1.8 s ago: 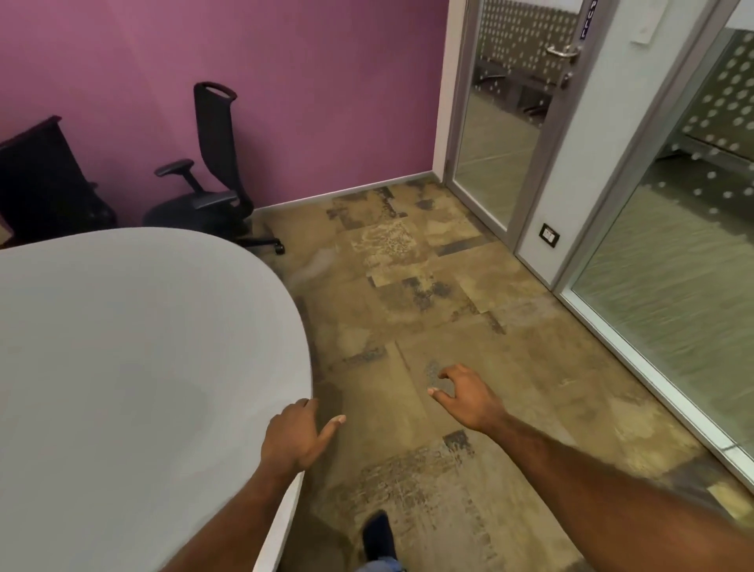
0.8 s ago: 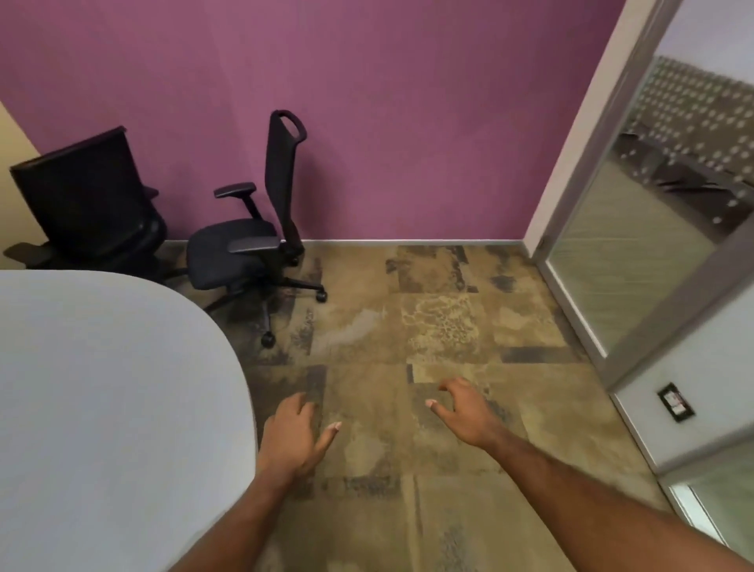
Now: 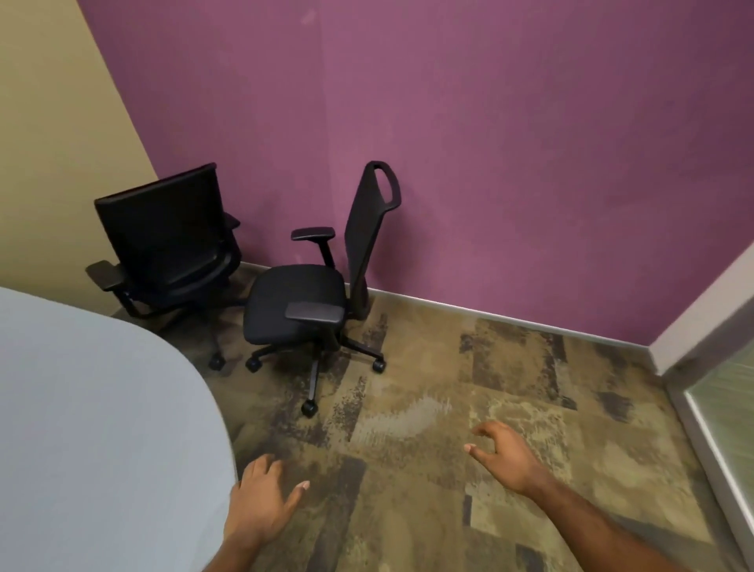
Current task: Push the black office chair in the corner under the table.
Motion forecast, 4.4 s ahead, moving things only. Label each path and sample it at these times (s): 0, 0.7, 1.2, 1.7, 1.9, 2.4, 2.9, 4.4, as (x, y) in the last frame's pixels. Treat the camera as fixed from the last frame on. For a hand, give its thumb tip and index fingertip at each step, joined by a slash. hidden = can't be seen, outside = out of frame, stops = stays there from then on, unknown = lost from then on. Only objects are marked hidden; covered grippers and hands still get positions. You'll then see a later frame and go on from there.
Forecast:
black office chair: (324, 289) (324, 289) (324, 289) (328, 273) (327, 278) (327, 281) (321, 286) (302, 331)
left hand: (306, 480)/(285, 461) (314, 356)/(290, 361) (316, 281)/(300, 286) (368, 212)/(355, 216) (394, 187)/(377, 187) (398, 191)/(383, 189) (387, 205)/(376, 210) (384, 218)/(368, 224)
right hand: (465, 444)/(472, 429) (426, 297)/(427, 292) (396, 221)/(399, 225) (391, 185)/(394, 193) (386, 174)/(389, 184) (380, 173)/(381, 164) (384, 177)/(388, 179) (338, 195)/(336, 183)

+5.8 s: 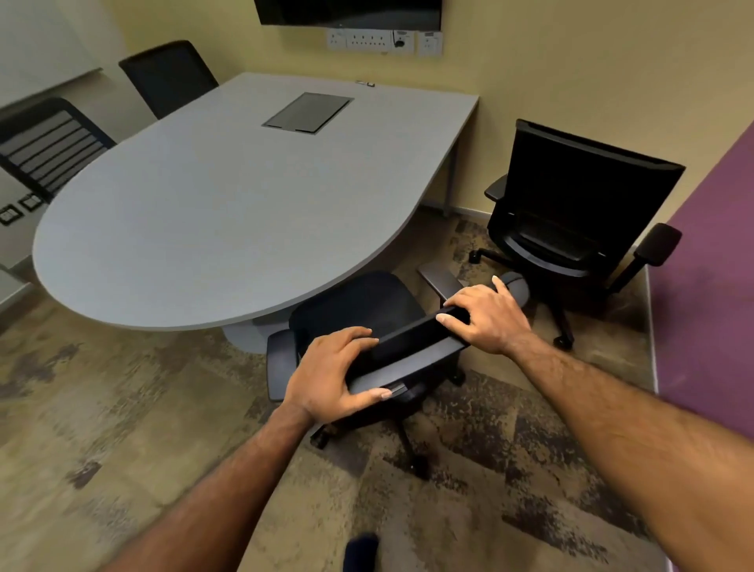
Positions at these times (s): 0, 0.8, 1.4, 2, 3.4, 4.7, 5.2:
black office chair: (383, 354) (363, 324) (377, 305) (402, 282) (393, 260) (404, 258) (414, 251)
left hand: (390, 388)/(378, 340) (351, 331)/(340, 294) (376, 307)/(357, 275) (399, 271)/(370, 251) (397, 231)/(369, 234) (419, 225)/(382, 229) (428, 220)/(393, 227)
right hand: (439, 314)/(446, 309) (408, 269)/(410, 268) (421, 247)/(421, 248) (432, 220)/(430, 224) (427, 189)/(428, 195) (462, 201)/(464, 182) (505, 213)/(508, 196)

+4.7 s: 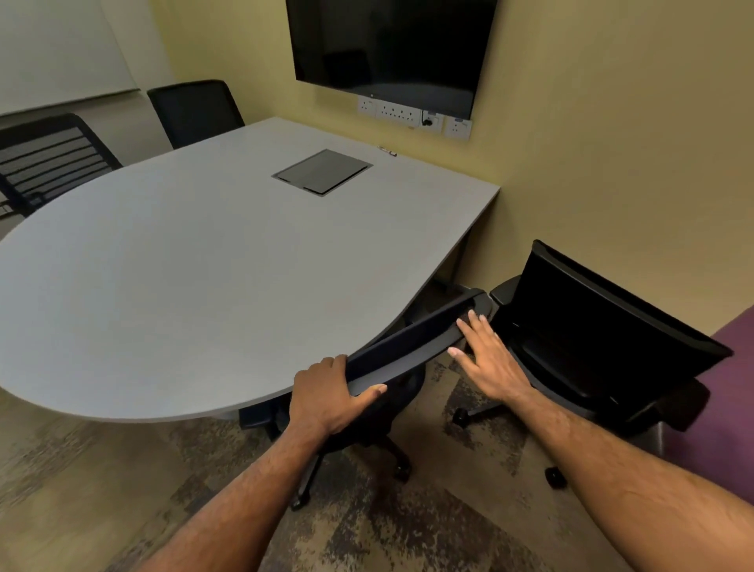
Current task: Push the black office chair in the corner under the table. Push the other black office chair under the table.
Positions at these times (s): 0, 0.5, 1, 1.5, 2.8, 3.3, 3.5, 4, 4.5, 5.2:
black office chair: (371, 395) (373, 392) (390, 382) (433, 334) stops
black office chair: (595, 354) (595, 354) (595, 354) (580, 352) (576, 354) (581, 359) (579, 362) (580, 360) (562, 335) (527, 302)
left hand: (386, 383)/(347, 362) (398, 380)/(359, 365) (463, 352)/(422, 322) (548, 297)/(507, 276) (603, 274)/(566, 277) (623, 289)/(584, 298) (635, 300)/(593, 304) (671, 320)/(626, 311) (662, 290)/(619, 288) (638, 260)/(586, 254)
right hand: (451, 348)/(460, 318) (503, 374)/(512, 345) (583, 350)/(585, 324) (659, 317)/(677, 302) (691, 320)/(698, 341) (728, 326)/(720, 344) (737, 333)/(735, 344) outside/(753, 330) (722, 285)/(721, 292) (660, 236)/(658, 238)

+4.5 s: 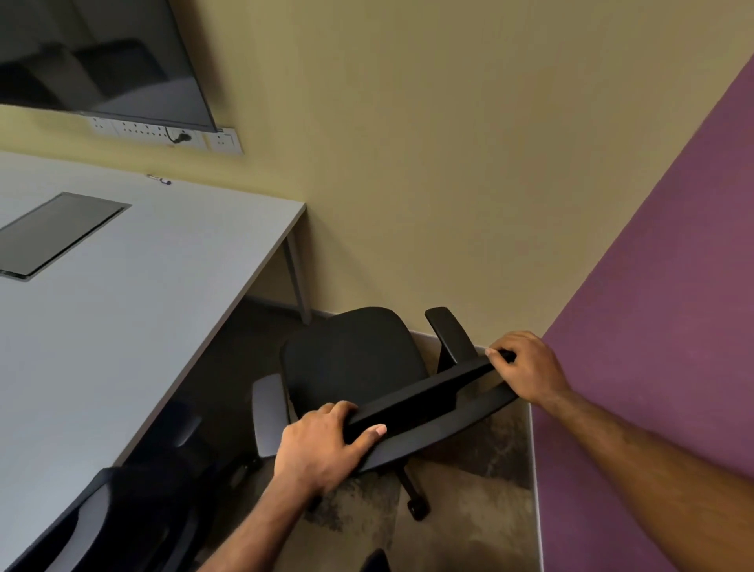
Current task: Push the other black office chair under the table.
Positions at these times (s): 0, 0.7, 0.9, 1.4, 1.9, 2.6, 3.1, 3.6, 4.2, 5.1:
black office chair: (377, 401) (339, 360) (331, 352) (324, 338) (316, 329) (314, 330) (317, 335) (309, 328) (307, 327) (306, 316)
left hand: (383, 424)/(359, 400) (363, 363)/(327, 339) (369, 345)/(325, 327) (385, 296)/(334, 298) (383, 272)/(332, 281) (374, 264)/(321, 273) (377, 261)/(329, 283) (358, 253)/(316, 271) (339, 250)/(298, 267) (323, 253)/(284, 266)
right hand: (490, 350)/(492, 358) (431, 276)/(432, 277) (416, 260)/(416, 263) (393, 228)/(394, 233) (375, 212)/(378, 218) (358, 207)/(358, 209) (355, 210)/(354, 211) (342, 203)/(350, 208) (334, 203)/(338, 210) (328, 200)/(333, 206)

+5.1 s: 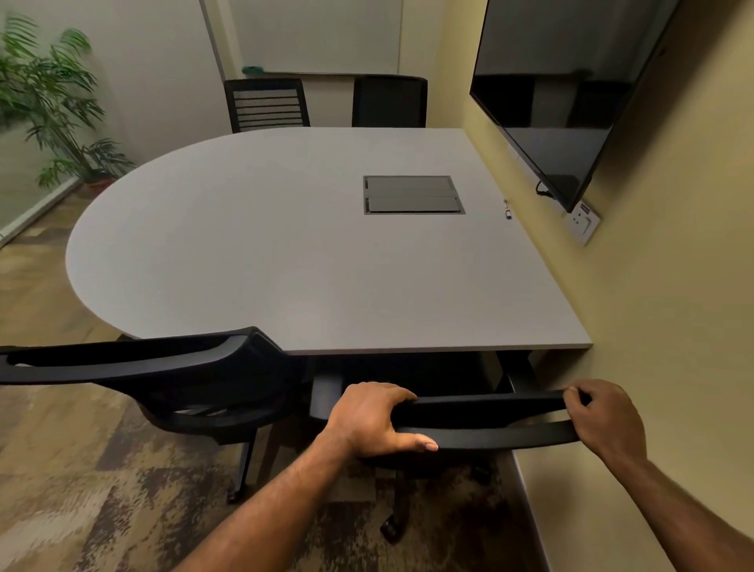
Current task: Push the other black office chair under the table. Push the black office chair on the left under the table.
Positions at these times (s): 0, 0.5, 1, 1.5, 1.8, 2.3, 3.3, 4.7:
black office chair: (206, 389) (206, 389) (206, 389) (207, 391) (204, 395) (186, 396) (159, 388) (150, 388)
left hand: (438, 440)/(417, 391) (339, 385)/(325, 363) (136, 350)/(109, 333) (119, 370)/(99, 341) (67, 372)/(72, 340) (5, 364)/(22, 347) outside (68, 312)/(85, 301)
right hand: (573, 389)/(568, 403) (476, 376)/(476, 375) (294, 355)/(311, 329) (198, 341)/(224, 323) (193, 330)/(217, 335) (171, 338)/(175, 347) (91, 331)/(126, 336) (155, 384)/(196, 363)

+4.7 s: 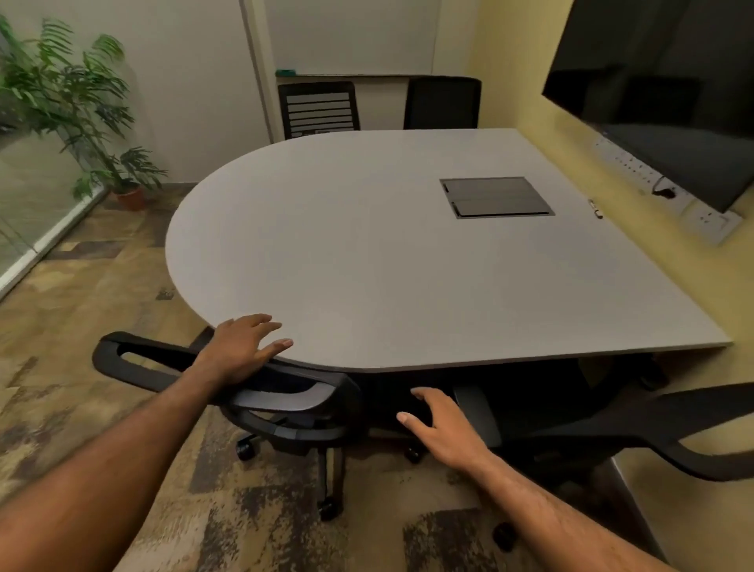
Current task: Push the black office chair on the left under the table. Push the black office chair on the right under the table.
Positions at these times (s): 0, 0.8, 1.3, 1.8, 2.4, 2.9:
black office chair: (577, 430) (577, 430) (610, 424) (591, 423) (580, 406) (574, 390)
left hand: (289, 339)/(279, 325) (695, 422)/(652, 388) outside/(740, 443) (751, 466)/(694, 449) (696, 420)/(648, 409) (678, 394)/(636, 386)
right hand: (400, 411)/(412, 386) (670, 387)/(668, 376) outside outside (738, 370)/(726, 375) (715, 343)/(703, 352)

